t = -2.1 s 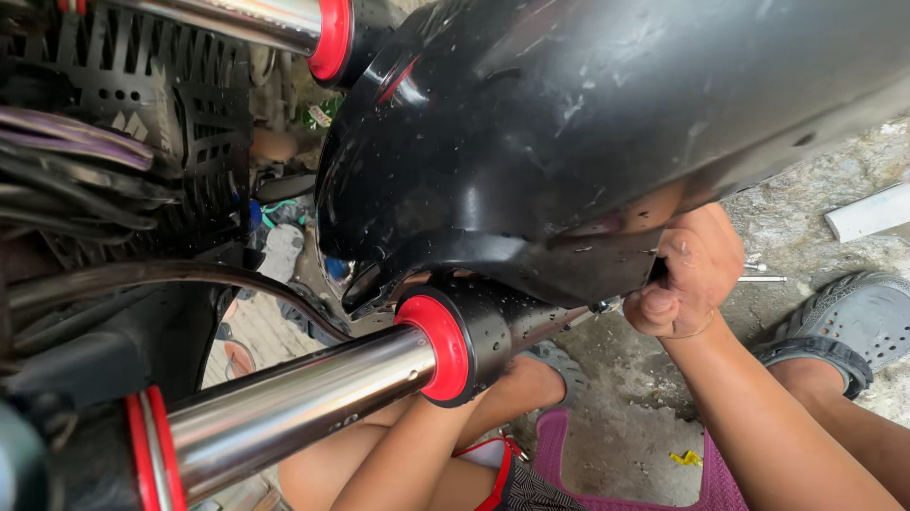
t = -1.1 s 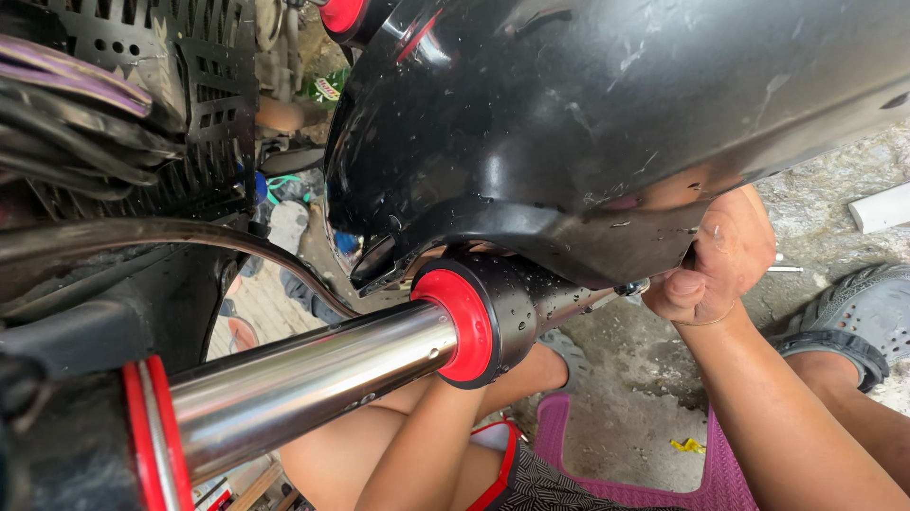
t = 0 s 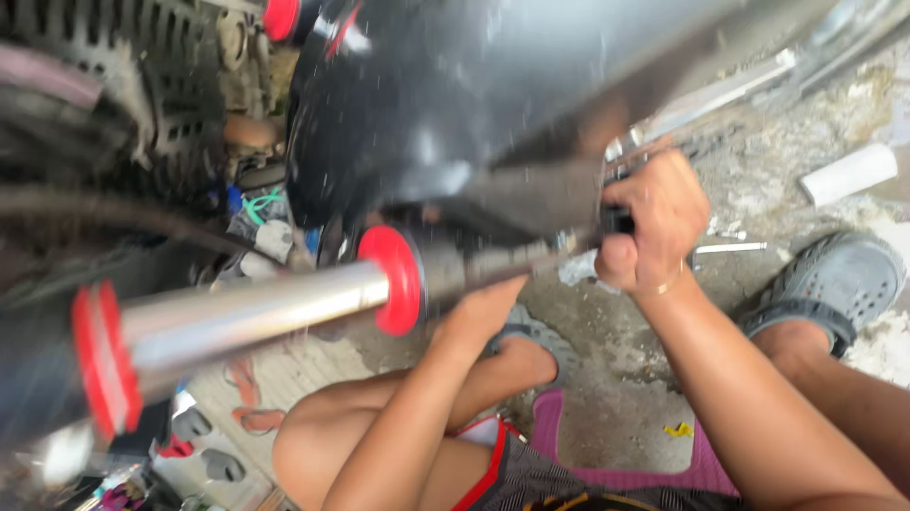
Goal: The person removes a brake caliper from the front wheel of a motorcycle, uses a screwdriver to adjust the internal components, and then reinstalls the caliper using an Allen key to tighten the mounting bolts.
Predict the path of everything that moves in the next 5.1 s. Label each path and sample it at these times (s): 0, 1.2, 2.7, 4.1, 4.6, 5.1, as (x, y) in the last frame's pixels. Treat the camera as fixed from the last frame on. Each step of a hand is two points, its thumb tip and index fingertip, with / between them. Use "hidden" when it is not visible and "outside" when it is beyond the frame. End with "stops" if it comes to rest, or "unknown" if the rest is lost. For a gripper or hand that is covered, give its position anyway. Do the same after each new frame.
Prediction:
black brake caliper with red logo: hidden (474, 189) (505, 241) stops
left hand: (529, 279)/(533, 243) (500, 220)/(501, 177) (486, 253)/(483, 256) (649, 292)/(626, 276) (615, 275)/(601, 270) (525, 322)/(530, 308)
right hand: (616, 237)/(612, 196) (566, 175)/(594, 179) (673, 235)/(689, 246) (735, 251)/(781, 237) (775, 230)/(808, 235) (556, 312)/(549, 301)

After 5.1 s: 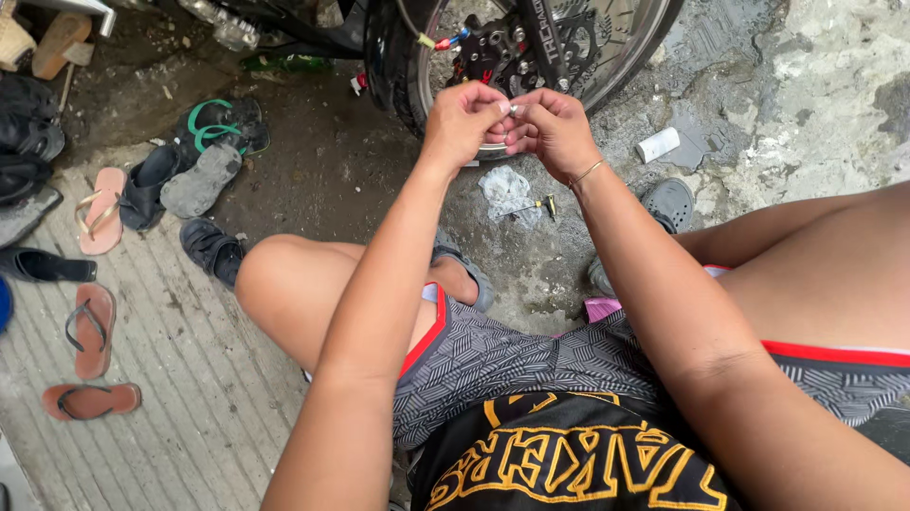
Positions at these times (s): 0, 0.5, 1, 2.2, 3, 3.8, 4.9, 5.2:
silver socket-head bolt: (512, 109) (395, 105) hidden hidden hidden (451, 88) (448, 78) (445, 78)
black brake caliper with red logo: (485, 57) (469, 57) (452, 59) (445, 58) (442, 49) (456, 48) (450, 45) (444, 43)
left hand: (505, 102)/(505, 102) (385, 94)/(384, 98) (442, 104)/(424, 112) (451, 95)/(430, 101) (452, 83)/(434, 95) (442, 65)/(439, 86) stops
right hand: (522, 107)/(514, 107) (469, 101)/(504, 26) (462, 109)/(483, 28) (471, 104)/(475, 37) (458, 114)/(467, 35) (488, 102)/(498, 56) (472, 94)/(483, 7) (482, 94)/(478, 7)

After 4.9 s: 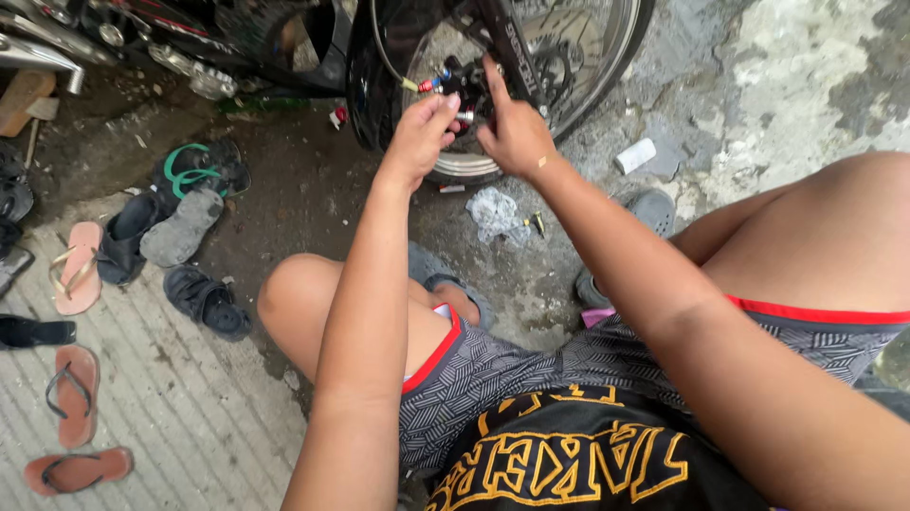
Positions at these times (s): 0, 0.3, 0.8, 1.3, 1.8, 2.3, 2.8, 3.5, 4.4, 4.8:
silver Allen key: (582, 208) (582, 208) (582, 208) (582, 208) (582, 208) (582, 208) (582, 208) hidden hidden (559, 81)
silver socket-head bolt: (464, 116) (460, 117) (470, 131) (477, 108) (501, 114) (477, 111) (420, 95) (465, 104) (432, 96) (424, 90)
left hand: (455, 101)/(460, 121) (452, 104)/(457, 122) (464, 120)/(462, 134) (451, 90)/(466, 132) (489, 110)/(481, 124) (471, 113)/(451, 128) (426, 100)/(418, 92) (445, 79)/(476, 76) (418, 91)/(429, 73) (409, 73)/(428, 68)
right hand: (484, 130)/(493, 53) (493, 129)/(489, 53) (485, 156)/(488, 145) (498, 114)/(494, 126) (501, 123)/(509, 110) (510, 98)/(516, 127) (605, 236)/(603, 226) (588, 217)/(596, 218) (594, 172)/(590, 195) (572, 110)/(554, 116)

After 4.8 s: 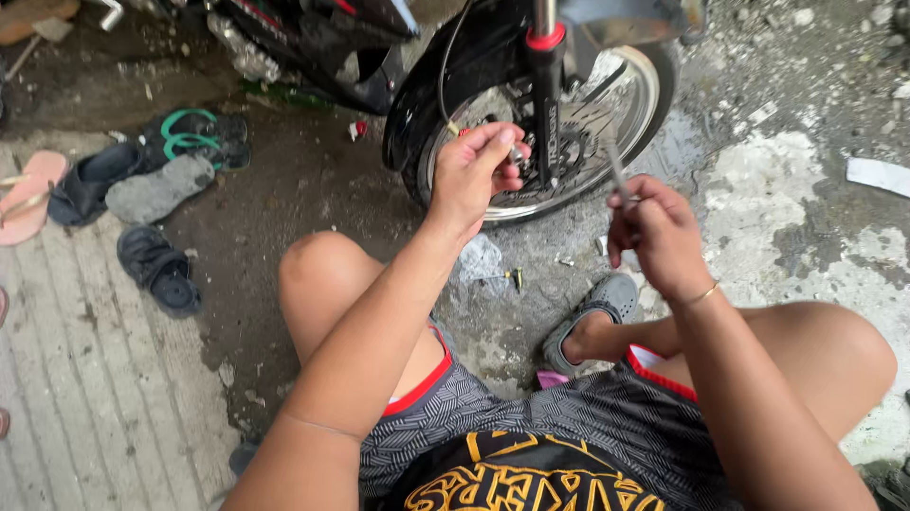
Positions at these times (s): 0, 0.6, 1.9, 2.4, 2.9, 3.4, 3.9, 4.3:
silver Allen key: (619, 176) (560, 194) (595, 192) (646, 169) (636, 169) (651, 178) (639, 165) (613, 178)
silver socket-head bolt: (513, 153) (527, 177) (532, 171) (550, 171) (564, 191) (578, 211) (591, 195) (538, 172)
left hand: (507, 136)/(522, 135) (517, 158)/(519, 155) (517, 160)/(530, 149) (539, 171)/(532, 127) (570, 202)/(584, 178) (566, 192)/(561, 188) (585, 208)/(584, 178) (530, 161)/(536, 174)
right hand: (634, 206)/(617, 207) (554, 214)/(557, 225) (592, 213)/(587, 211) (630, 193)/(620, 203) (631, 201)/(619, 209) (582, 231)/(605, 214) (622, 193)/(596, 210) (595, 201)/(590, 207)

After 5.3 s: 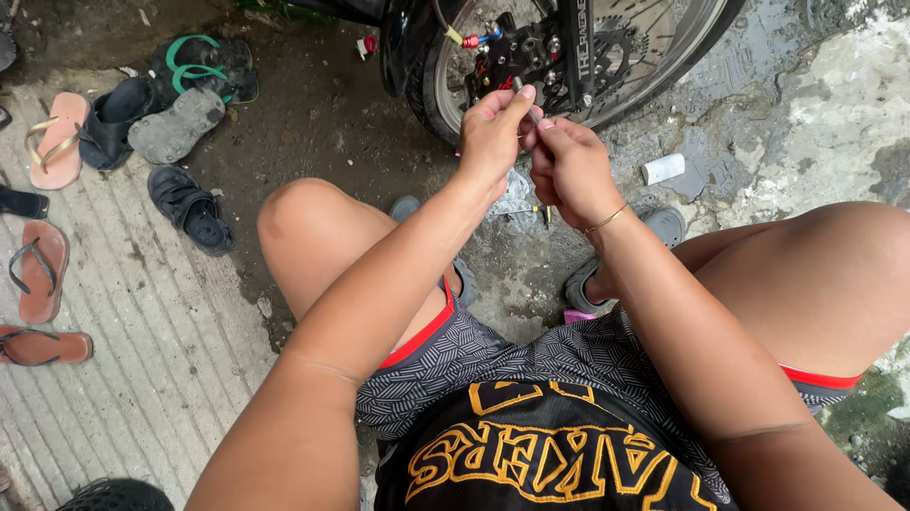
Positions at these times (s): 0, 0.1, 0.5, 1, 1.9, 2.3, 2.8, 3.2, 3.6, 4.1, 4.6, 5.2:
silver Allen key: (537, 119) (535, 113) (544, 106) (543, 96) (543, 109) (535, 121) (531, 108) (540, 111) (540, 111) (538, 106) (528, 99) (525, 94)
silver socket-head bolt: (519, 87) (522, 82) (533, 70) (532, 65) (533, 62) (528, 67) (523, 62) (525, 66) (524, 65) (525, 63) (516, 63) (512, 65)
black brake caliper with red logo: (508, 57) (508, 57) (508, 57) (508, 57) (508, 57) (508, 57) (508, 57) (508, 57) (508, 57) (508, 57) (508, 57) (488, 67)
left hand: (527, 89)/(533, 100) (527, 87)/(537, 99) (530, 77)/(549, 90) (527, 68)/(548, 77) (534, 75)/(550, 92) (533, 76)/(546, 94) (531, 76)/(546, 94) (537, 78)/(548, 99) (539, 76)/(548, 102) (533, 79)/(543, 96) (513, 90)/(502, 107) (494, 65)/(475, 35)
right hand: (542, 123)/(533, 146) (539, 121)/(528, 137) (537, 115)/(537, 104) (538, 100)/(540, 92) (549, 81)/(520, 106) (520, 157)/(546, 129) (547, 125)/(544, 142) (533, 147)/(556, 125) (536, 130)/(554, 118) (545, 105)/(544, 106) (532, 123)/(539, 115) (535, 117)/(542, 113)

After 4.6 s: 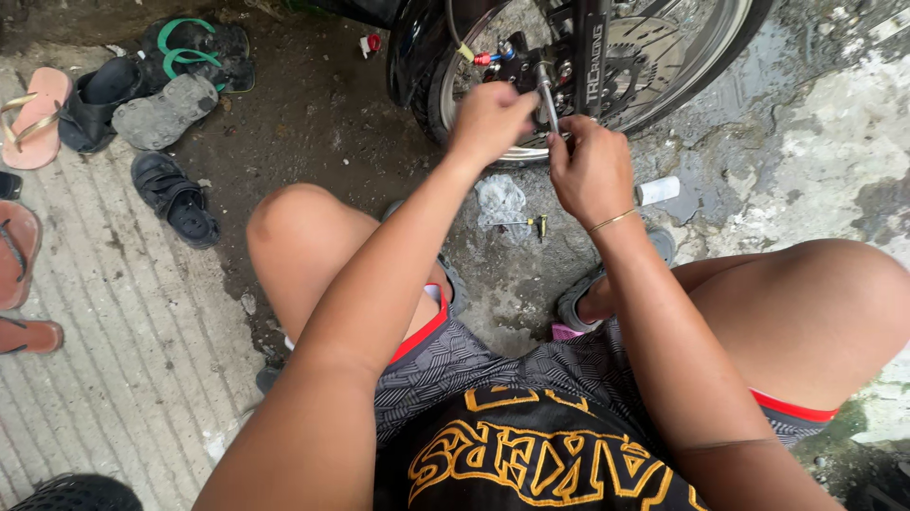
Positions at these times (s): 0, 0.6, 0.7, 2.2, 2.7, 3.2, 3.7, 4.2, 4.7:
silver Allen key: (550, 111) (548, 105) (552, 106) (562, 126) (561, 119) (558, 130) (556, 122) (558, 128) (567, 118)
left hand: (533, 99)/(519, 114) (516, 72)/(497, 38) (517, 71)/(501, 39) (557, 99)/(566, 119) (554, 114)/(567, 125) (558, 112)/(566, 131) (558, 108)/(557, 129) (563, 100)/(552, 125) (558, 108)/(564, 126)
right hand: (553, 136)/(559, 128) (556, 130)/(562, 126) (559, 128)/(565, 126) (555, 151)/(585, 151) (562, 145)/(552, 166) (550, 146)/(576, 163) (552, 145)/(574, 165) (568, 158)/(593, 137) (568, 141)/(575, 163)

